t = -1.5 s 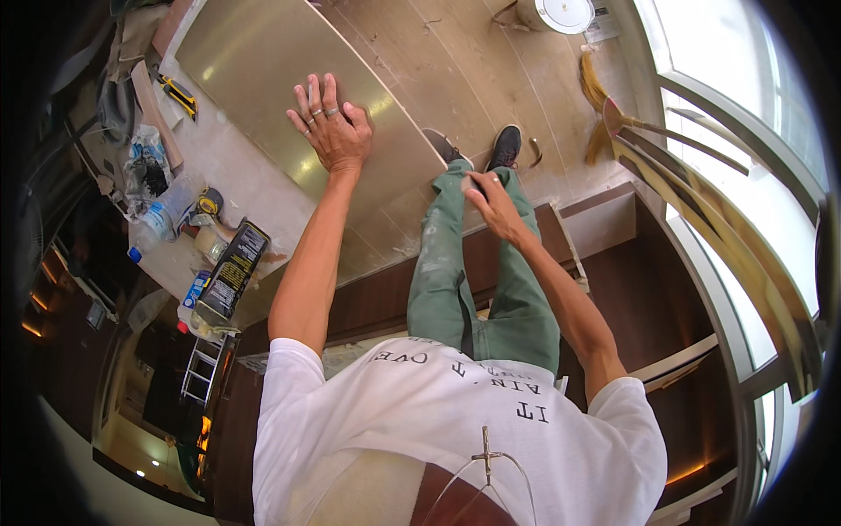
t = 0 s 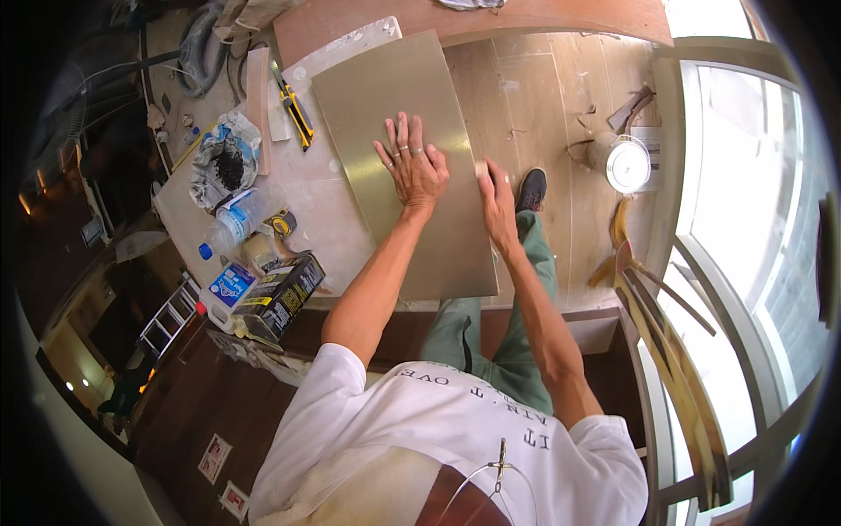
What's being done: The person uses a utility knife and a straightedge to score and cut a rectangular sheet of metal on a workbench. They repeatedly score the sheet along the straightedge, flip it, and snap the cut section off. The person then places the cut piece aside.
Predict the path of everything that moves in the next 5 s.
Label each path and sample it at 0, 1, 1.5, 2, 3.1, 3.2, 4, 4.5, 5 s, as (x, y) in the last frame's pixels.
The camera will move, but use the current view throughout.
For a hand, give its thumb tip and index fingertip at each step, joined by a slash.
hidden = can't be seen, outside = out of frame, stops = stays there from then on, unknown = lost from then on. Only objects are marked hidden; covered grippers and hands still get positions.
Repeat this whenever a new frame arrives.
brushed metal-faced rectangular panel: (410, 164) (404, 154) (405, 157) (406, 159) (424, 177) (431, 177) (442, 207) (447, 206) (433, 216)
black sanding block: (486, 181) (462, 23) (474, 21) (536, 206) (500, 193) (501, 195) (514, 181) (557, 212) (512, 154)
left hand: (430, 149)/(415, 119) (434, 157)/(422, 123) (436, 157)/(422, 123) (434, 156)/(422, 122) (376, 193)/(348, 186) (392, 197)/(365, 191) (424, 214)/(415, 221) (424, 249)/(424, 243) (436, 262)/(443, 246)
right hand: (482, 178)/(487, 161) (455, 30)/(440, 21) (454, 24)/(454, 21) (528, 174)/(525, 177) (483, 173)/(492, 144) (476, 175)/(491, 147) (496, 177)/(506, 152) (530, 191)/(522, 169) (478, 160)/(471, 158)

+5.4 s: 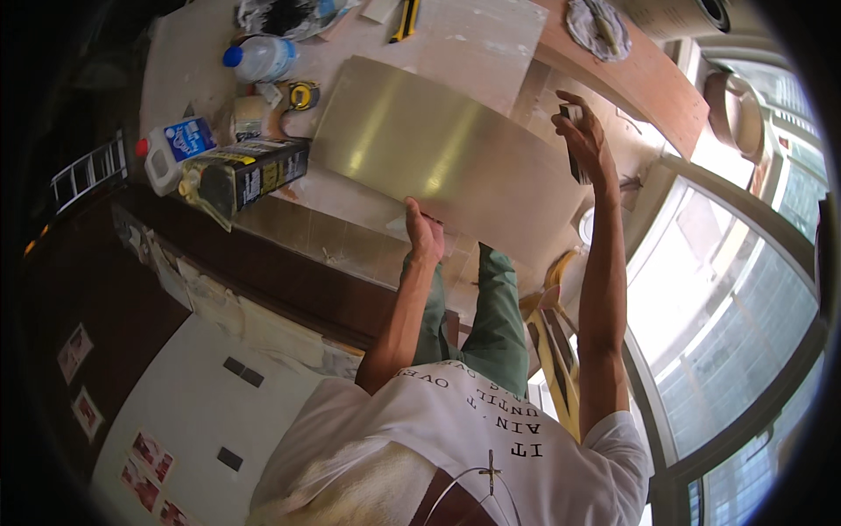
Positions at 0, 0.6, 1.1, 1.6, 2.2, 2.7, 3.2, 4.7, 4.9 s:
brushed metal-faced rectangular panel: (447, 160) (444, 157) (454, 160) (446, 166) (455, 149) (451, 151) (450, 151) (442, 147) (441, 143)
black sanding block: (576, 145) (560, 236) (544, 227) hidden hidden hidden (583, 131) (587, 176) (582, 142)
left hand: (406, 199)/(422, 187) (399, 211)/(402, 205) (505, 110)/(509, 103) (497, 118)/(497, 116) (546, 134)/(556, 126) (537, 123)/(538, 120) (538, 121)/(539, 117) (544, 121)/(552, 111) (460, 47)/(458, 20)
right hand: (559, 122)/(562, 102) (560, 214)/(560, 202) (548, 224)/(549, 211) (567, 200)/(570, 186) (579, 160)/(576, 150) (570, 170)/(577, 158) (579, 145)/(582, 133) (594, 169)/(599, 154) (571, 137)/(586, 121)

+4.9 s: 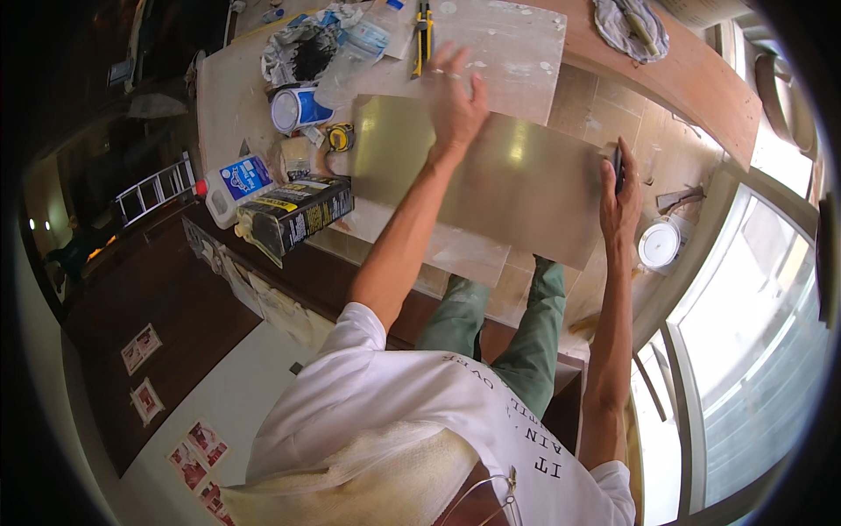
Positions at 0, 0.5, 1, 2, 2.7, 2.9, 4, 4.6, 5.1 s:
black sanding block: (618, 168) (513, 78) (523, 89) stops
clear water bottle with blue cap: (361, 46) (376, 46) (214, 112) (227, 117) (229, 127) stops
long metal file with wooden handle: (636, 24) (636, 24) (636, 24) (636, 24) (636, 24) (638, 38) (641, 130) (648, 126) (638, 138)
left hand: (477, 77)/(466, 50) (380, 69)/(360, 44) (231, 64)/(216, 57) (261, 117)/(240, 121) (234, 176)/(233, 171) (240, 146)/(240, 134) (457, 113)/(455, 103) (451, 109)/(449, 100) (446, 107)/(444, 100)
right hand: (605, 164)/(622, 142) (505, 86)/(505, 54) (508, 173)/(517, 148) (537, 201)/(548, 180) (629, 63)/(642, 49) (642, 36)/(650, 31) (622, 178)/(626, 178) (626, 180)/(627, 175) (619, 183)/(622, 180)

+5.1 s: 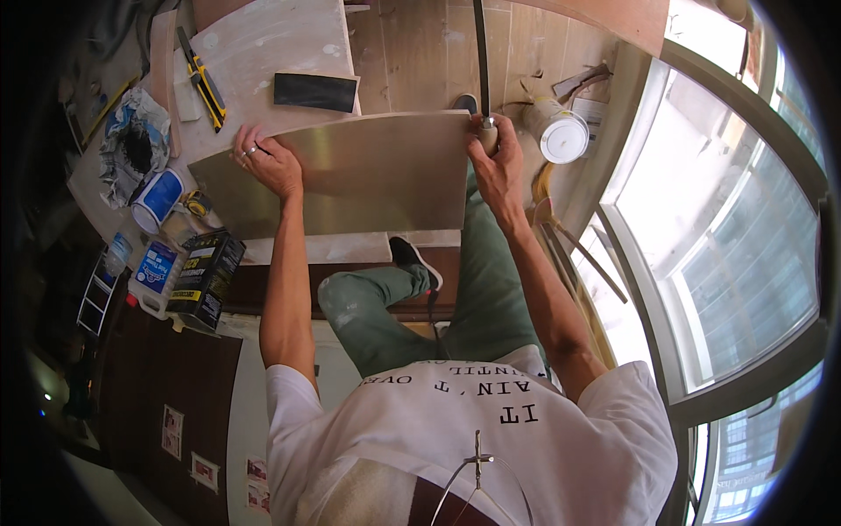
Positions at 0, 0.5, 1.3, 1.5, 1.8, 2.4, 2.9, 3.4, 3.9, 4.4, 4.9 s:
long metal file with wooden handle: (484, 72) (477, 62) (492, 123) (474, 120) (463, 118) (471, 127) (470, 128) (467, 129) (465, 125) (467, 127) (469, 108)
left hand: (261, 136)/(258, 127) (257, 140)/(253, 130) (274, 136)/(274, 121) (406, 101)/(416, 90) (457, 51)/(445, 57) (476, 62)/(474, 79) (475, 68)/(470, 79) (471, 62)/(468, 80) (471, 59)/(466, 76) (441, 98)/(428, 100) (436, 96)/(421, 105)
right hand: (470, 135)/(476, 126) (464, 125)/(471, 114) (476, 181)/(485, 158) (452, 189)/(468, 161) (459, 188)/(471, 155) (471, 191)/(476, 161) (470, 190)/(476, 159) (469, 189)/(476, 158) (461, 178)/(470, 150) (455, 191)/(467, 162) (460, 174)/(471, 143)

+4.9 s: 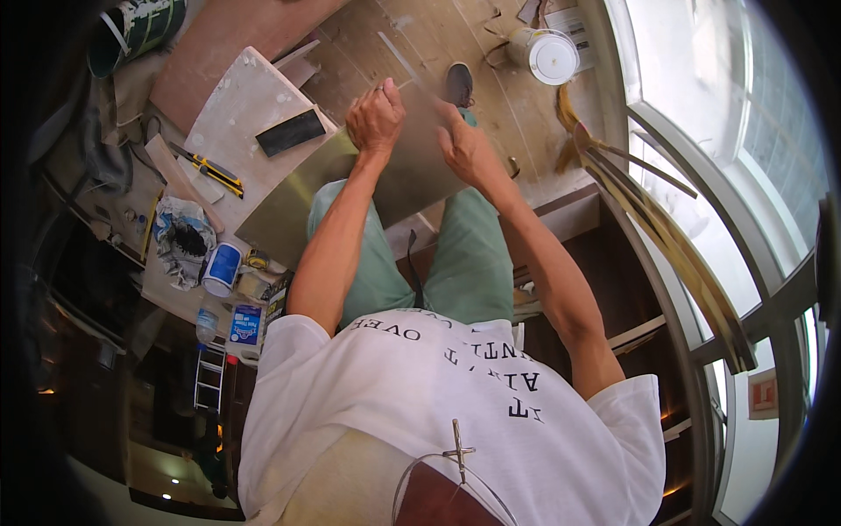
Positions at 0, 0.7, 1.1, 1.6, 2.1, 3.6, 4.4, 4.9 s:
brushed metal-faced rectangular panel: (361, 178) (365, 177) (363, 175) (374, 178) (386, 170) (359, 180) (374, 162) (376, 162)
black sanding block: (290, 133) (290, 133) (290, 133) (290, 133) (290, 133) (274, 137) (422, 96) (400, 69)
long metal file with wooden handle: (414, 76) (470, 79) (431, 94) (491, 106) (516, 140) (208, 108) (253, 120) (253, 120)
left hand: (389, 82)/(386, 95) (404, 109)/(399, 86) (400, 109)/(395, 91) (418, 108)/(428, 89) (409, 95)/(411, 86) (220, 127)/(214, 117) (340, 115)/(339, 116) (337, 115)/(335, 123)
right hand: (440, 134)/(438, 103) (485, 132)/(485, 106) (447, 152)/(446, 122) (485, 146)/(486, 121) (501, 185)/(506, 160) (284, 140)/(263, 126) (429, 106)/(424, 81) (405, 87)/(402, 59)

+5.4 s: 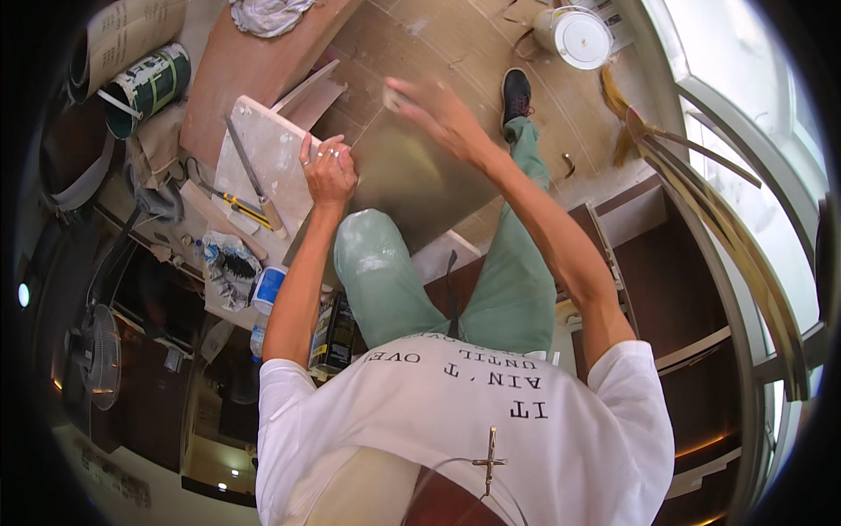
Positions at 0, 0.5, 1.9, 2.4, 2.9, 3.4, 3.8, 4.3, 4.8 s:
brushed metal-faced rectangular panel: (392, 187) (394, 187) (395, 187) (397, 184) (397, 180) (398, 182) (400, 180) (388, 207) (389, 188)
black sanding block: (405, 101) (475, 157) (499, 177) (449, 135) (402, 95) (381, 85) (387, 87) (362, 140) (263, 173)
right hand: (416, 117)/(403, 90) (461, 152)/(449, 125) (484, 175)/(474, 149) (442, 135)/(430, 110) (415, 114)/(403, 90) (397, 103)/(384, 79) (409, 112)/(396, 86) (364, 161)/(348, 127) (398, 134)/(402, 118)

